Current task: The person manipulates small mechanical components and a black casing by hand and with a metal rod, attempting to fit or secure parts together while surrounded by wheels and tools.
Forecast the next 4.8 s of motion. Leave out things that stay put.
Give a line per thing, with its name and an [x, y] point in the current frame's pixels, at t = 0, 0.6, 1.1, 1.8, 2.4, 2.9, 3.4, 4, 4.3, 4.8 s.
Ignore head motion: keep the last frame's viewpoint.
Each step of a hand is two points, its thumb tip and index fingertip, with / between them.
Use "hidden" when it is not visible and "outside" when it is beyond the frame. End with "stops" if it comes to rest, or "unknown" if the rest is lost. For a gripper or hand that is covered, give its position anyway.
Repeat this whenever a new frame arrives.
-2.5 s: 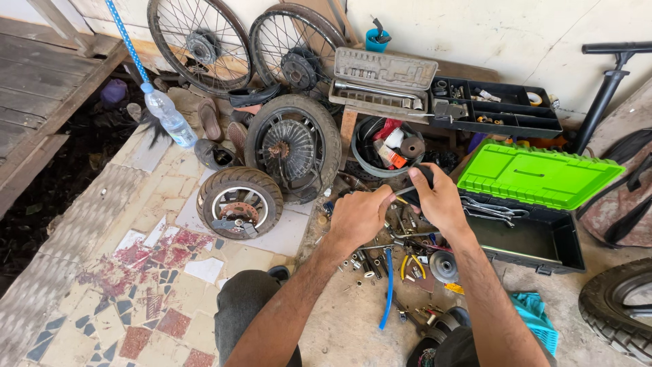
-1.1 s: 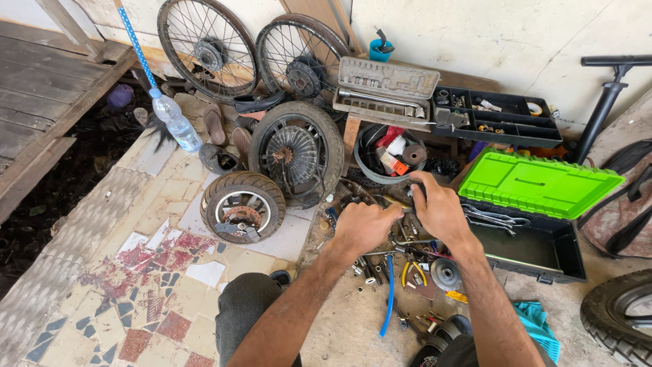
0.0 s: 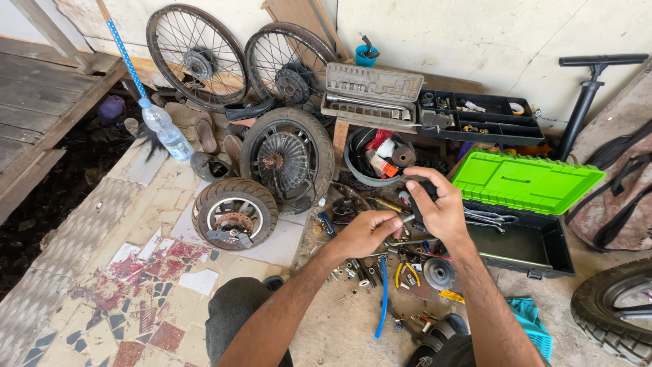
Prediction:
black plastic casing: [422, 198] [405, 204] [427, 201] [449, 181] [394, 198] [423, 194] [395, 206] [407, 230] [423, 236] [373, 246]
silver L-shaped hex key: [406, 219] [393, 220] [414, 221] [406, 193] [405, 207] [404, 217] [391, 186] [376, 218] [338, 189] [345, 197]
left hand: [403, 223]/[398, 235] [388, 225]/[380, 222] [402, 226]/[397, 247] [395, 205]/[393, 212] [382, 207]/[383, 194] [400, 231]/[389, 237] [374, 218]/[363, 207] [358, 210]/[342, 221] [322, 183]/[307, 196] [331, 211]/[321, 216]
right hand: [408, 185]/[406, 174] [392, 202]/[395, 198] [425, 174]/[418, 176] [467, 157]/[444, 156] [397, 183]/[387, 187] [433, 173]/[424, 179] [388, 205]/[392, 204] [398, 230]/[405, 226] [414, 239]/[419, 232] [362, 254]/[369, 242]

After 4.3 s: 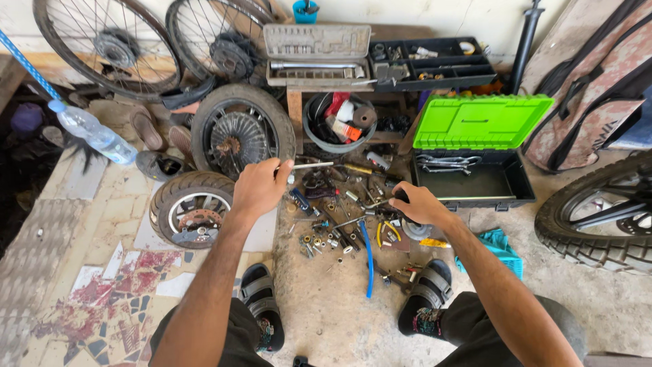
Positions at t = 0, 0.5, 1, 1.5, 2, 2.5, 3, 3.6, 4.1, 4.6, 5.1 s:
black plastic casing: [401, 196] [353, 214] [345, 218] stops
silver L-shaped hex key: [309, 165] [317, 172] [325, 177] [330, 181] [368, 143] [393, 108] [419, 110] [440, 62] [436, 67] [429, 73] [409, 77]
dark hex key holder with keys: [391, 72] [391, 72] [391, 72] [391, 72] [391, 72] [391, 72] [387, 90] [410, 72] [416, 71] [413, 80] [411, 70]
left hand: [291, 162]/[277, 178] [305, 188]/[296, 194] [301, 201]/[292, 206] [327, 176]/[321, 182] [357, 140]/[350, 138] [386, 118]/[381, 97] [370, 111]/[373, 88] [407, 95]/[399, 71] [413, 95]/[406, 69] [409, 101]/[402, 74] [400, 91]/[396, 63]
right hand: [392, 201]/[396, 193] [344, 224]/[349, 211] [339, 219]/[341, 211] [342, 188]/[338, 183] [379, 148]/[376, 147] [402, 114]/[395, 113] [412, 102]/[409, 101] [458, 50]/[458, 49] [456, 50]/[460, 49] [430, 72]/[452, 56] [408, 92]/[424, 65]

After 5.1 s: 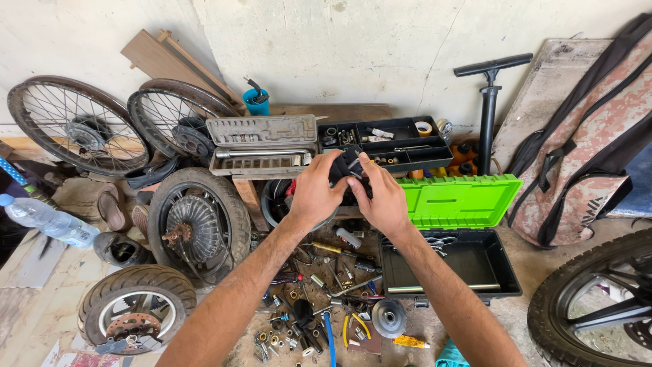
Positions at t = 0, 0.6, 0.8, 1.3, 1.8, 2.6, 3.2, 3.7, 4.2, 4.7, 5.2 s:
black plastic casing: [303, 311] [303, 311] [303, 311] [303, 311] [303, 311] [303, 311] [303, 311] [312, 298] [311, 299] [309, 306] [301, 288]
silver L-shaped hex key: [354, 166] [341, 175] [341, 176] [338, 176] [338, 177] hidden hidden hidden hidden hidden hidden
long steel L-shaped hex key: hidden hidden hidden hidden hidden hidden [344, 257] [344, 257] [344, 257] [349, 258] [324, 271]
left hand: [346, 179]/[339, 151] [336, 181]/[335, 153] [336, 182]/[338, 157] [329, 179]/[336, 157] [331, 180]/[338, 157] [320, 255]/[319, 250] [316, 307]/[316, 300] [314, 321]/[319, 298] [317, 323]/[320, 300] [312, 331]/[319, 307] [316, 302]/[305, 292]
right hand: [353, 181]/[366, 155] [347, 182]/[343, 169] [346, 180]/[343, 170] [343, 188]/[343, 170] [350, 188]/[353, 170] [341, 270]/[339, 262] [364, 316]/[359, 307] [351, 289]/[351, 280] [349, 277]/[353, 272] [348, 276]/[349, 272] [325, 272]/[328, 268]

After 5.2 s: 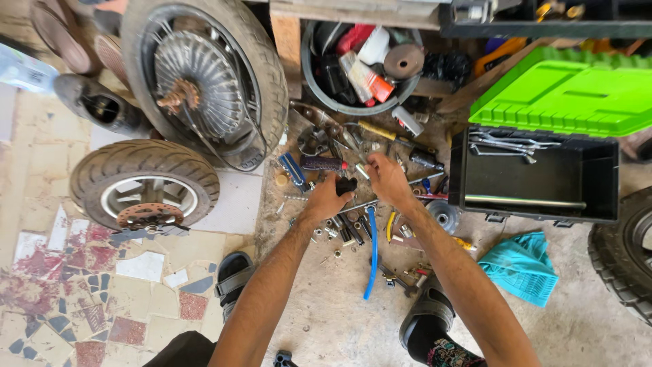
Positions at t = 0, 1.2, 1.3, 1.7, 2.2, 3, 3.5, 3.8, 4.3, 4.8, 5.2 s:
black plastic casing: [345, 186] [167, 319] [163, 324] outside [46, 331] outside outside outside outside outside outside
long steel L-shaped hex key: [367, 163] [273, 206] [263, 222] [237, 241] [211, 224] [167, 236] [212, 252] [242, 245] [225, 228] [200, 209] [275, 196]
left hand: [352, 195]/[337, 181] [235, 180]/[263, 178] [215, 167]/[249, 185] [174, 191]/[198, 201] [161, 196]/[161, 176] [54, 254]/[101, 249] [163, 256]/[153, 276] [205, 251]/[196, 259] [170, 210]/[147, 219] [80, 200]/[132, 197] [206, 264]/[233, 253]
right hand: [368, 165]/[371, 160] [292, 234]/[283, 223] [274, 244]/[263, 237] [248, 259]/[240, 256] [229, 255]/[221, 228] [180, 266]/[209, 266] [208, 274]/[228, 264] [239, 268]/[254, 252] [243, 240]/[261, 238] [213, 235]/[244, 225] [254, 201]/[253, 192]

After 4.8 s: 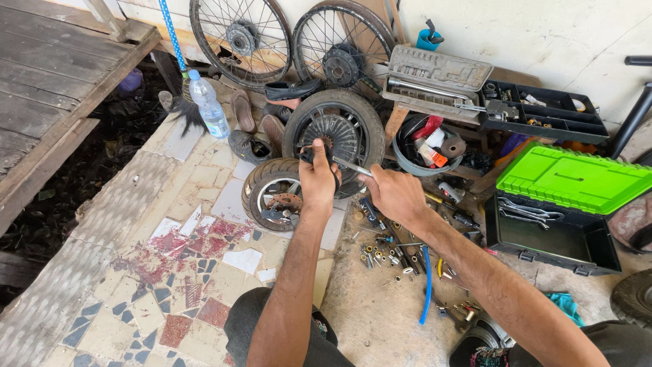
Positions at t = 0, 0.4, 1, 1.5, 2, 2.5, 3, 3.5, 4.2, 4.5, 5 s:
black plastic casing: [320, 163] [365, 187] [337, 173] [300, 168] [325, 171] [353, 176] [312, 164] [327, 169] [340, 160] [335, 159] [354, 152]
long steel L-shaped hex key: [354, 167] [385, 180] [356, 167] [331, 172] [347, 172] [373, 178] [344, 175] [352, 174] [363, 180] [363, 178] [363, 170]
left hand: [317, 140]/[326, 152] [374, 174]/[379, 182] [347, 173]/[333, 167] [303, 155]/[303, 158] [329, 152]/[330, 150] [366, 178]/[365, 176] [321, 154]/[310, 152] [319, 143]/[330, 150] [308, 148]/[354, 144] [327, 149]/[332, 145] [343, 148]/[355, 131]
right hand: [363, 178]/[378, 178] [376, 177]/[375, 174] [390, 165]/[394, 171] [364, 197]/[359, 173] [359, 184]/[361, 174] [388, 157]/[387, 144] [379, 188]/[376, 177] [363, 193]/[370, 183] [361, 178]/[358, 191] [362, 174]/[356, 188] [366, 169]/[361, 188]

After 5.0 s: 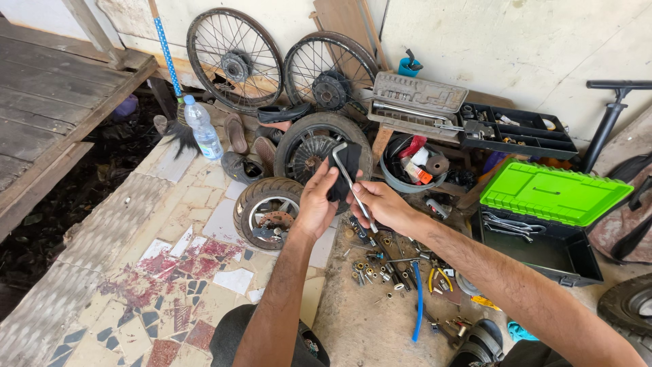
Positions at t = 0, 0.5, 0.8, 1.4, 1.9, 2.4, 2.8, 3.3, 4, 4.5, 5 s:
black plastic casing: [343, 170] [346, 179] [354, 193] [342, 191] [330, 191] [336, 207] [339, 201] [343, 193] [261, 187] [283, 192] [279, 190]
long steel L-shaped hex key: [352, 188] [348, 200] [353, 183] [296, 211] [345, 194] [362, 199] [347, 200] [341, 181] [271, 201] [296, 202] [291, 202]
left hand: [332, 167]/[343, 151] [343, 176]/[346, 164] [351, 180]/[350, 178] [346, 194]/[350, 187] [340, 193]/[341, 181] [352, 200]/[345, 192] [335, 187]/[333, 178] [312, 178]/[345, 176] [250, 166]/[254, 178] [269, 169]/[276, 179] [271, 167]/[275, 184]
right hand: [355, 186]/[351, 205] [352, 196]/[346, 216] [356, 209]/[349, 204] [360, 198]/[372, 198] [348, 197]/[360, 207] [373, 191]/[382, 213] [368, 203]/[374, 221] [362, 202]/[364, 206] [278, 213]/[287, 214] [311, 217]/[316, 212] [306, 218]/[311, 213]

